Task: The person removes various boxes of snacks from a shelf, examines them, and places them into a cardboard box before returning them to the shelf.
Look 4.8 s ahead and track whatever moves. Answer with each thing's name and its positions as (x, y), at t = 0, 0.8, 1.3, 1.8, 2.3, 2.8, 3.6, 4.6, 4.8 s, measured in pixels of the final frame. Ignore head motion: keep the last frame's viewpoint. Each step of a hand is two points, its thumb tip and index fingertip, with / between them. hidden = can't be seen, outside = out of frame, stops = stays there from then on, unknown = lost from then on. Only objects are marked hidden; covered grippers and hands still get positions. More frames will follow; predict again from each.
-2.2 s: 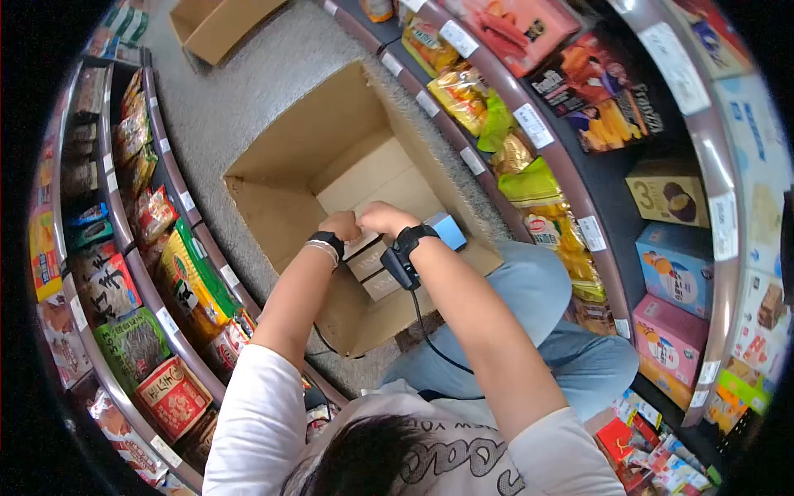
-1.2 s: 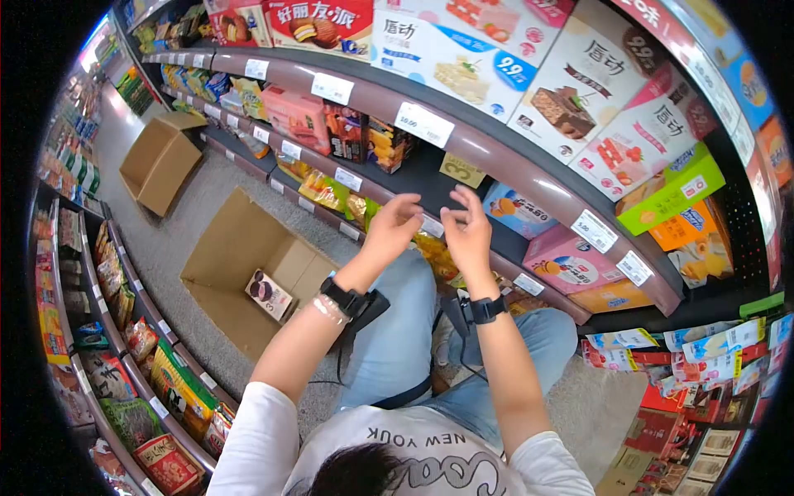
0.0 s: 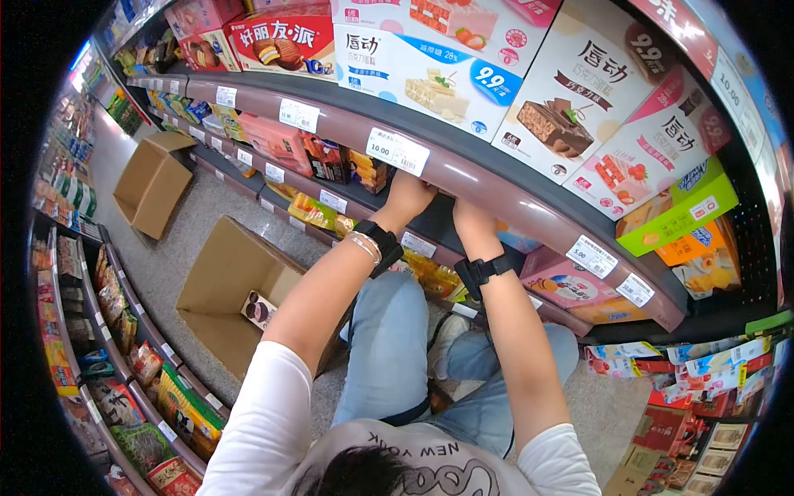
yellow VINA cake box: hidden (416, 283) (375, 292) (395, 274) (407, 298) (380, 305) (231, 303) (273, 340) (281, 345)
left hand: (436, 181)/(436, 165) (394, 289)/(386, 233) (324, 266)/(341, 230) (387, 307)/(354, 254) (388, 333)/(376, 259) (356, 342)/(345, 259) (225, 330)/(219, 294) (266, 338)/(269, 335) (272, 344)/(278, 342)
right hand: (461, 184)/(465, 167) (419, 311)/(453, 254) (413, 351)/(429, 300) (387, 346)/(458, 286) (401, 352)/(435, 272) (396, 341)/(417, 258) (242, 310)/(226, 282) (275, 328)/(268, 320) (287, 336)/(282, 332)

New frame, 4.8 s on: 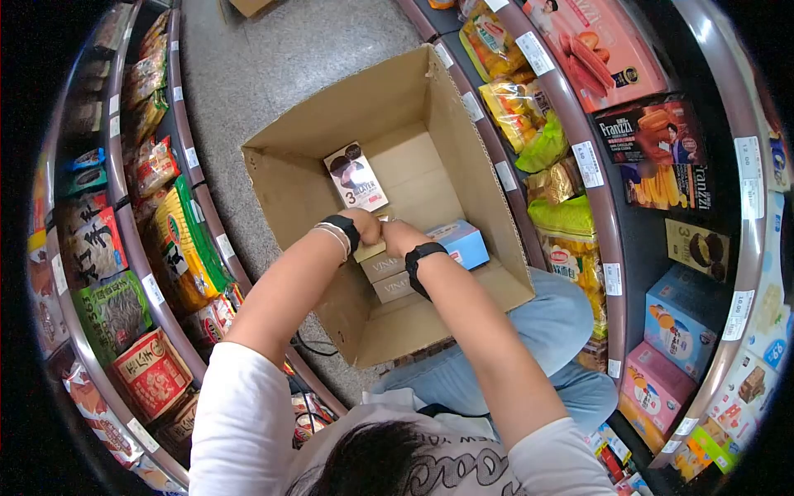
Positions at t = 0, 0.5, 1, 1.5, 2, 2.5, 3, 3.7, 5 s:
white VINA 3-layer cake box: (356, 179) (356, 179) (361, 187) (356, 191) (365, 194) (360, 220) (363, 219) (359, 228) (394, 270)
left hand: (363, 245)/(368, 240) (369, 228)/(367, 224) (364, 147)/(355, 151) (354, 169)/(347, 169) (368, 172)/(354, 168) (353, 226)/(350, 208) (383, 227)/(377, 198) (385, 216)/(369, 201) (472, 259)/(472, 243)
right hand: (390, 246)/(382, 232) (393, 242)/(382, 218) (395, 245)/(386, 220) (393, 247)/(385, 220) (395, 245)/(386, 222) (392, 253)/(385, 223) (394, 248)/(391, 233) (407, 235)/(405, 232) (514, 315)/(517, 294)

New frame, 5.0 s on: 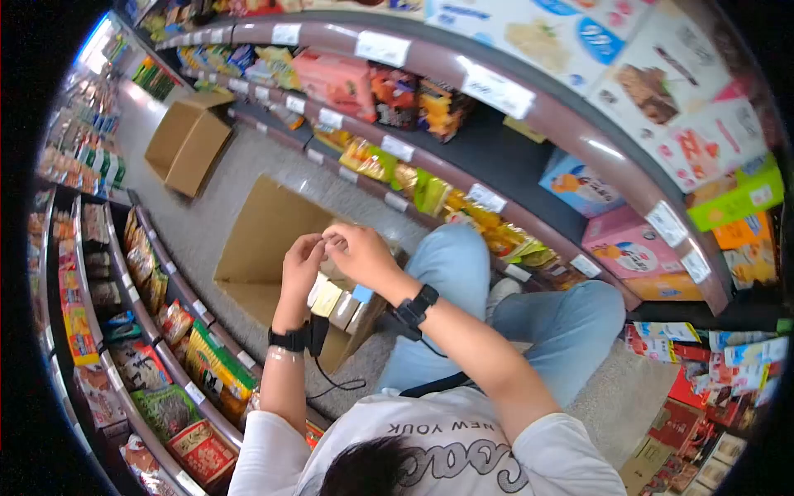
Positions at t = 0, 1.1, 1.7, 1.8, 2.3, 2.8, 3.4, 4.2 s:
blue cherry-blossom snack box: (578, 185) (570, 189) (577, 186) (579, 190) (571, 220) (540, 241) (498, 215) (504, 220)
left hand: (322, 244)/(324, 238) (586, 162)/(586, 150) (585, 198)/(591, 164) (581, 200)/(588, 160) (564, 242)/(584, 183) (560, 255)/(535, 174) (423, 200)/(437, 152) (496, 204)/(439, 155)
right hand: (331, 247)/(329, 237) (609, 181)/(617, 172) (606, 222)/(625, 203) (606, 230)/(627, 208) (593, 259)/(638, 226) (565, 301)/(591, 252) (551, 312)/(583, 257) (536, 310)/(574, 271)

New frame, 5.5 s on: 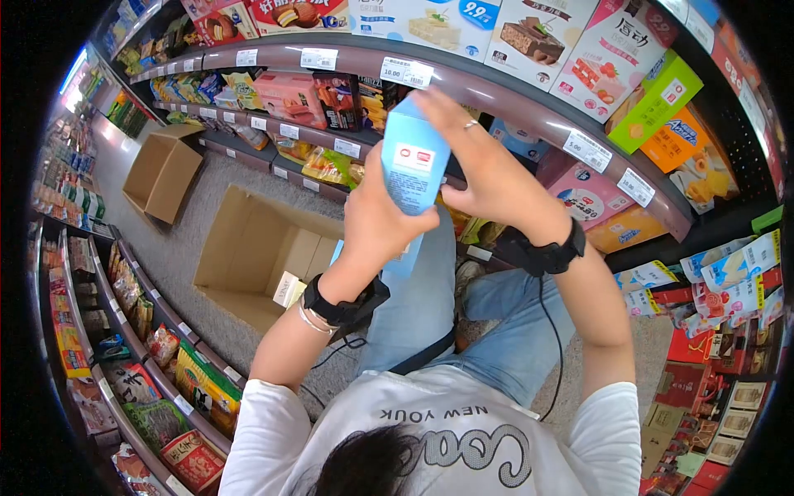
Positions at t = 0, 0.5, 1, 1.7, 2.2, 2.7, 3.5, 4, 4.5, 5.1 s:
blue cherry-blossom snack box: (413, 180) (406, 191) (407, 188) (417, 186) (283, 189) (223, 225) (284, 241) (317, 249) (323, 251) (320, 260)
left hand: (429, 207)/(386, 139) (395, 193)/(376, 157) (397, 203)/(379, 158) (405, 209)/(394, 169) (278, 198)/(256, 132) (234, 247)/(207, 223) (300, 270)/(286, 250) (328, 274)/(316, 256) (334, 279)/(320, 260) (327, 271)/(319, 267)
right hand: (442, 176)/(419, 103) (427, 205)/(438, 151) (428, 216)/(439, 153) (427, 223)/(460, 159) (373, 221)/(361, 142) (273, 226)/(258, 180) (300, 232)/(294, 224) (294, 219)/(291, 213) (293, 211)/(291, 202) (296, 213)/(294, 205)

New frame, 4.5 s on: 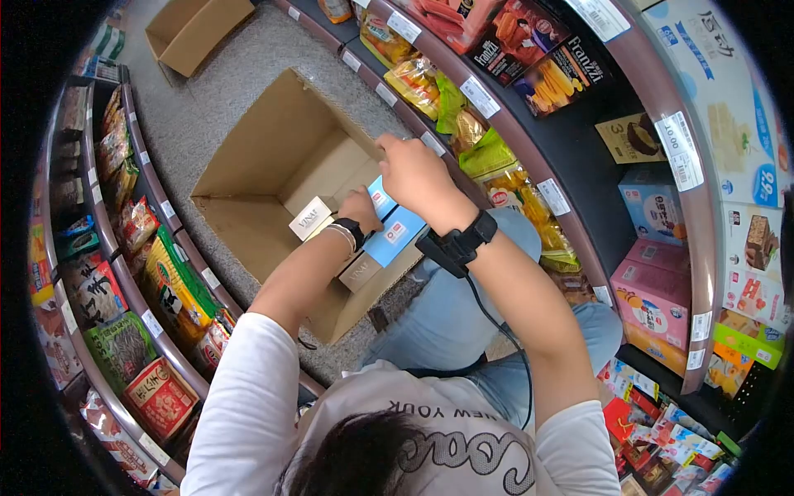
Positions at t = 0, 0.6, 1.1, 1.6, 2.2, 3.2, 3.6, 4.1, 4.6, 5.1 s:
blue cherry-blossom snack box: (378, 198) (372, 210) (368, 211) (382, 217) stops
pink snack box: (651, 299) (651, 299) (651, 299) (651, 299) (651, 299) (649, 312) (648, 319) (633, 327) (609, 278) (595, 256)
left hand: (375, 230)/(364, 197) (371, 220)/(359, 204) (371, 204)/(358, 207) (375, 177)/(358, 165) (575, 302)/(584, 263) (666, 337)/(688, 325) (651, 350)/(680, 324) (642, 366)/(678, 342) (638, 375)/(674, 307) (623, 373)/(636, 300)
right hand: (384, 167)/(383, 148) (387, 173)/(386, 156) (390, 175)/(389, 157) (403, 173)/(404, 157) (601, 281)/(606, 267) (665, 352)/(684, 354) (648, 371)/(666, 374) (639, 376)/(672, 363) (624, 366)/(653, 331) (574, 352)/(681, 326)

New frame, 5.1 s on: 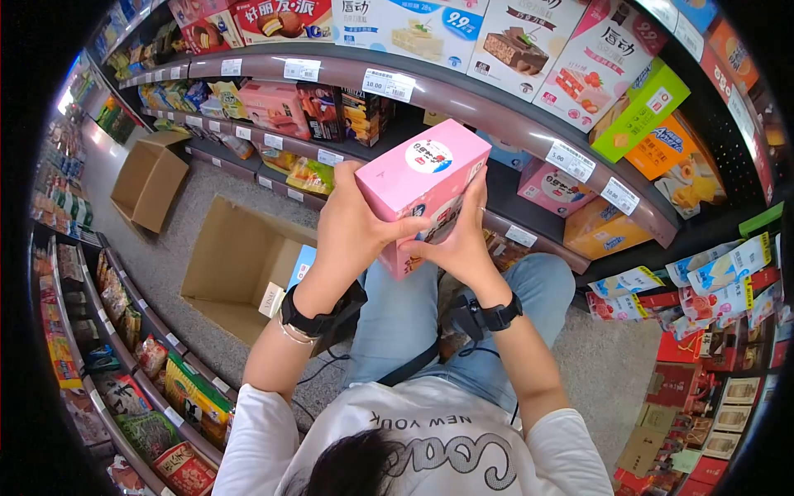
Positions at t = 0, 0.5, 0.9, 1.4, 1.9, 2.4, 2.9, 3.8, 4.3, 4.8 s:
pink snack box: (422, 192) (427, 189) (429, 199) (404, 179) (425, 219) (440, 194) (438, 195) (429, 195) (418, 208) (418, 210)
left hand: (426, 222)/(367, 169) (412, 221)/(407, 178) (412, 217)/(401, 172) (406, 198)/(384, 167) (415, 238)/(404, 209) (420, 266)/(398, 194) (422, 277)/(396, 199) (425, 275)/(387, 208) (399, 208)/(392, 185) (396, 210)/(391, 186)
right hand: (403, 247)/(491, 164) (432, 241)/(465, 174) (446, 220)/(456, 179) (418, 245)/(444, 177) (413, 254)/(397, 241) (430, 227)/(411, 213) (422, 240)/(405, 228) (448, 170)/(470, 121) (435, 204)/(462, 136) (434, 233)/(468, 139)

